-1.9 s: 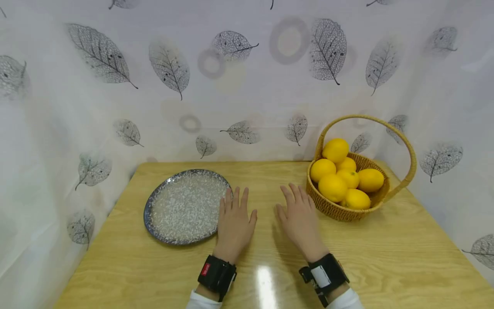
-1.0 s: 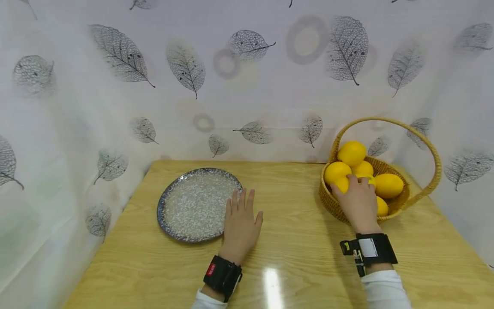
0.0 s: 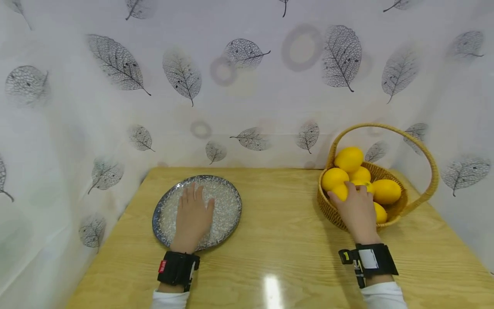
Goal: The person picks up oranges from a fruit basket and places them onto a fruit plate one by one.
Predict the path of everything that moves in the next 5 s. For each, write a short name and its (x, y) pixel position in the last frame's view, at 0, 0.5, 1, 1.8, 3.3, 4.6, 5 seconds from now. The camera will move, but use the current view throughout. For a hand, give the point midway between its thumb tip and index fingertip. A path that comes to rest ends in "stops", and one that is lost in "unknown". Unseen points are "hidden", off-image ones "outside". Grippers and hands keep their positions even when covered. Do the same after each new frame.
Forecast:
speckled gray plate with dark rim: (197, 213) (197, 213) (198, 214) (198, 213) (220, 212) (255, 219) (267, 225)
left hand: (206, 192) (166, 204) (156, 209) (156, 213) (178, 206) (215, 207) (227, 210)

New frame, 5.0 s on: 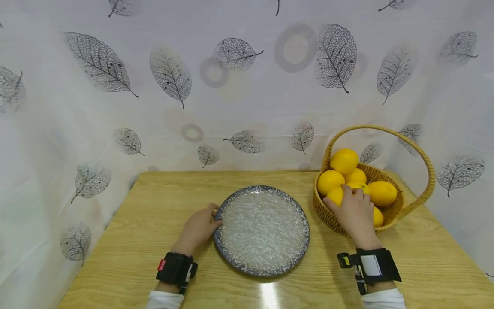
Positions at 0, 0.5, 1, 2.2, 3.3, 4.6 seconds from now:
speckled gray plate with dark rim: (262, 231) (273, 242) stops
yellow-orange citrus fruit: (340, 200) (339, 199) (339, 199) (339, 196) (294, 195) (267, 215)
left hand: (221, 216) (232, 222) stops
right hand: (335, 194) (335, 194) (335, 194) (335, 192) (290, 191) (262, 212)

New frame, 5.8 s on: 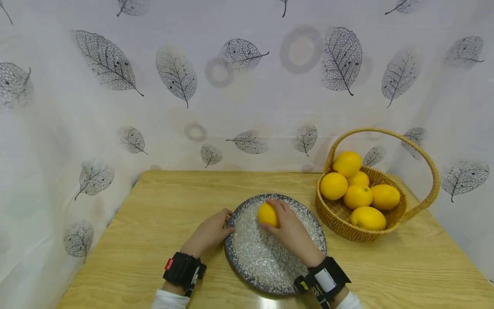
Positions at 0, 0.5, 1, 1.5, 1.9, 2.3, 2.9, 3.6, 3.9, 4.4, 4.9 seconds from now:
right hand: (263, 213) (263, 214) (264, 214) (271, 207) (284, 198) (302, 191) (324, 187) (326, 194) (325, 195) (328, 193) (333, 189)

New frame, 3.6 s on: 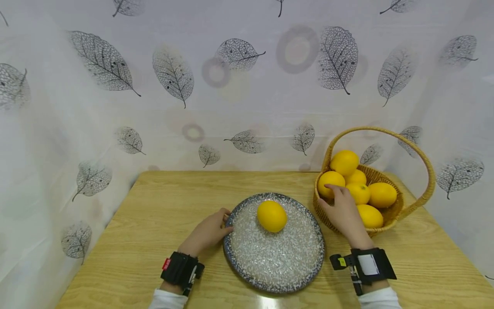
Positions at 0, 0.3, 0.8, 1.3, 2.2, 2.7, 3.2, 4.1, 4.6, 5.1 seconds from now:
right hand: (324, 193) (323, 194) (325, 192) (331, 187) stops

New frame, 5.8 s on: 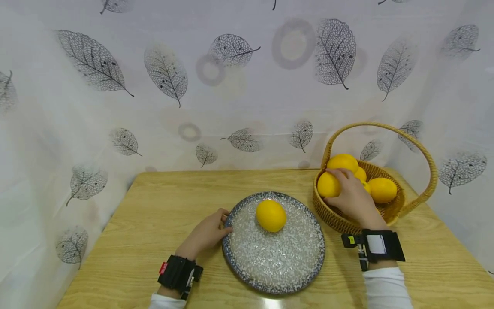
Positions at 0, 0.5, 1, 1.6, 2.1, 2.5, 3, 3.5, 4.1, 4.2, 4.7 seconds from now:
yellow-orange citrus fruit: (330, 185) (330, 184) (331, 182) (322, 182) (311, 190) (300, 199) (291, 208) (292, 217) (293, 221) stops
right hand: (327, 185) (328, 184) (329, 181) (318, 181) (307, 190) (295, 198) (288, 208) (288, 216) stops

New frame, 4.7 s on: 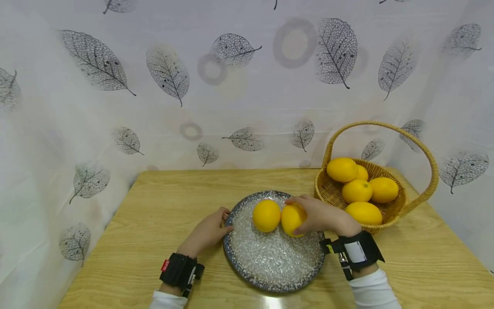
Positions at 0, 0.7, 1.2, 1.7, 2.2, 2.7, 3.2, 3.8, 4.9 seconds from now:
right hand: (290, 217) (291, 216) (292, 214) (293, 213) (293, 209) (304, 196) (318, 185) (340, 179) (366, 186)

